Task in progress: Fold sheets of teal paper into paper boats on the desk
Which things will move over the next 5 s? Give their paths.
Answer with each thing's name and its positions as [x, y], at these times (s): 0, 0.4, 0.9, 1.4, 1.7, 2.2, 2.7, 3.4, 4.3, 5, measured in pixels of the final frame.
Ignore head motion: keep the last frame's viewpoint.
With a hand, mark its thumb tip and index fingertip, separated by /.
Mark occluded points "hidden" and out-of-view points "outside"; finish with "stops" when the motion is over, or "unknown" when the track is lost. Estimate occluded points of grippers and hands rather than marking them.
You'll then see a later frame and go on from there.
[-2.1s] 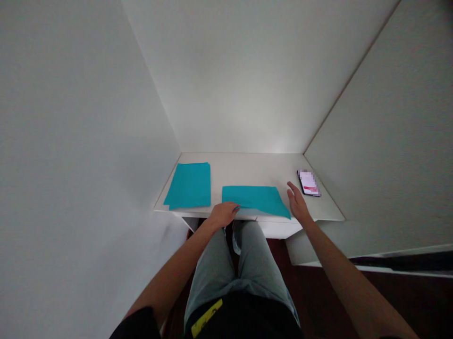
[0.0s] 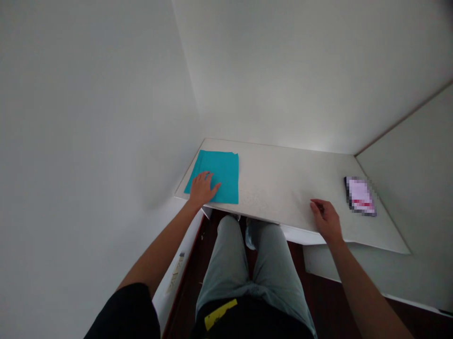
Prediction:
teal paper sheet: [217, 177] [220, 177] [220, 177] [220, 177] [220, 177] [220, 177] [225, 172] [251, 182] [279, 197] [281, 196]
left hand: [218, 183]/[212, 174] [228, 183]/[220, 170] [229, 185]/[221, 172] [230, 184]/[223, 172] [230, 185]/[223, 171] [231, 206]/[229, 185] [216, 180]/[218, 179] [221, 180]/[217, 181] [255, 227]/[242, 213] [265, 188]/[259, 186]
right hand: [311, 204]/[311, 202] [289, 198]/[286, 194] [217, 170]/[217, 166] [218, 166]/[223, 159] [231, 168]/[237, 160] [296, 204]/[298, 191] [296, 202]/[296, 192] [304, 209]/[302, 197] [301, 212]/[291, 210] [304, 200]/[300, 193]

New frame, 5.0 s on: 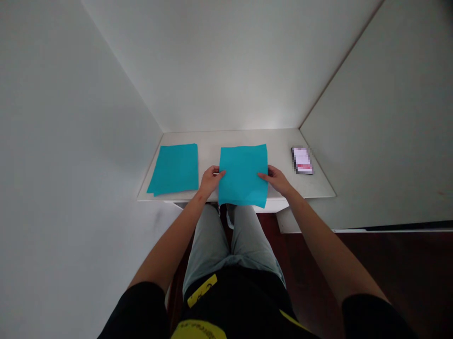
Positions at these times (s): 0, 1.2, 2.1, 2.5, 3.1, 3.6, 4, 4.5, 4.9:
teal paper sheet: [243, 175] [238, 186] [240, 182] [238, 192] [224, 175] [233, 179] [237, 180] [242, 183] [242, 185]
left hand: [226, 171]/[222, 171] [235, 185]/[235, 174] [245, 186]/[235, 172] [239, 206]/[244, 188] [214, 177]/[211, 170] [215, 174]/[205, 168] [220, 179]/[217, 167] [230, 186]/[234, 183] [232, 184]/[237, 176]
right hand: [258, 174]/[257, 169] [233, 179]/[232, 170] [250, 180]/[252, 168] [259, 174]/[257, 168] [263, 172]/[262, 165] [247, 184]/[246, 175] [248, 182]/[254, 166] [247, 181]/[256, 167] [249, 180]/[252, 172]

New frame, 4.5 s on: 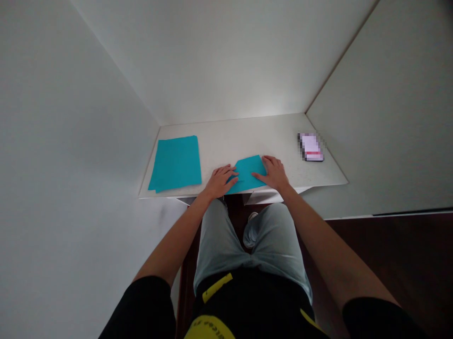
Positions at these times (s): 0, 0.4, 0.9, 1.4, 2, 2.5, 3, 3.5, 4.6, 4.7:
left hand: [235, 178]/[239, 175] [237, 176]/[241, 168] [239, 179]/[243, 168] [243, 183]/[243, 168] [240, 193]/[241, 184] [237, 180]/[239, 175] [247, 193]/[249, 180] [243, 184]/[246, 173] [245, 187]/[246, 183] [244, 183]/[244, 182]
right hand: [252, 172]/[261, 157] [255, 171]/[257, 162] [253, 179]/[248, 177] [254, 185]/[257, 167] [261, 189]/[264, 179] [262, 183]/[262, 169] [249, 191]/[246, 177] [259, 182]/[255, 166] [253, 183]/[249, 181] [253, 179]/[251, 178]

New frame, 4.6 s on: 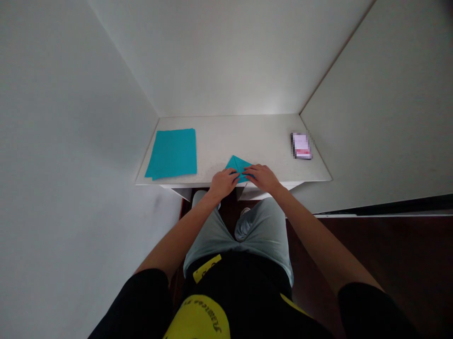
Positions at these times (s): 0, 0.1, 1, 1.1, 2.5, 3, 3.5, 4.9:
left hand: [238, 179]/[239, 176] [237, 175]/[237, 175] [231, 185]/[229, 169] [225, 185]/[226, 170] [221, 172]/[227, 168] [221, 169]/[223, 159] [222, 169]/[224, 164] [225, 169]/[221, 158]
right hand: [245, 176]/[242, 174] [245, 173]/[244, 172] [246, 184]/[247, 167] [249, 183]/[249, 167] [239, 177]/[233, 172] [233, 182]/[236, 174] [228, 177]/[231, 174] [228, 191]/[228, 174]

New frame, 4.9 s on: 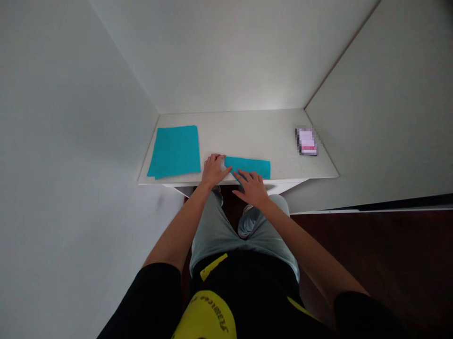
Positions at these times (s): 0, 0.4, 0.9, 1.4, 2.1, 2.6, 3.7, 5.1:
left hand: [229, 168]/[225, 156] [226, 163]/[223, 158] [226, 163]/[224, 162] [229, 169]/[223, 156] [224, 172]/[231, 170] [230, 183]/[233, 172] [227, 169]/[226, 169] [227, 168]/[227, 170]
right hand: [233, 190]/[233, 172] [259, 187]/[255, 172] [258, 180]/[253, 180] [258, 166]/[258, 155] [260, 167]/[254, 168] [243, 193]/[239, 170] [258, 165]/[259, 164] [259, 165]/[260, 161]

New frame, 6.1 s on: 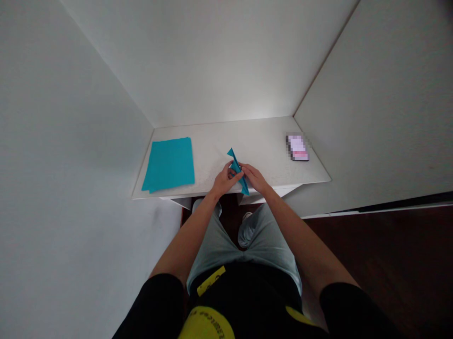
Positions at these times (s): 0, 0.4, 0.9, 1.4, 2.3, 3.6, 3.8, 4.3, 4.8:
left hand: [242, 174]/[235, 161] [241, 173]/[235, 162] [242, 172]/[236, 163] [241, 172]/[235, 163] [237, 169]/[240, 156] [233, 172]/[235, 159] [229, 168]/[230, 158] [227, 168]/[225, 164] [218, 172]/[221, 169]
right hand: [241, 169]/[235, 163] [239, 173]/[236, 166] [239, 176]/[235, 166] [239, 179]/[235, 165] [247, 171]/[246, 165] [246, 167]/[248, 165] [245, 168]/[245, 162] [247, 167]/[241, 163] [246, 168]/[244, 167]

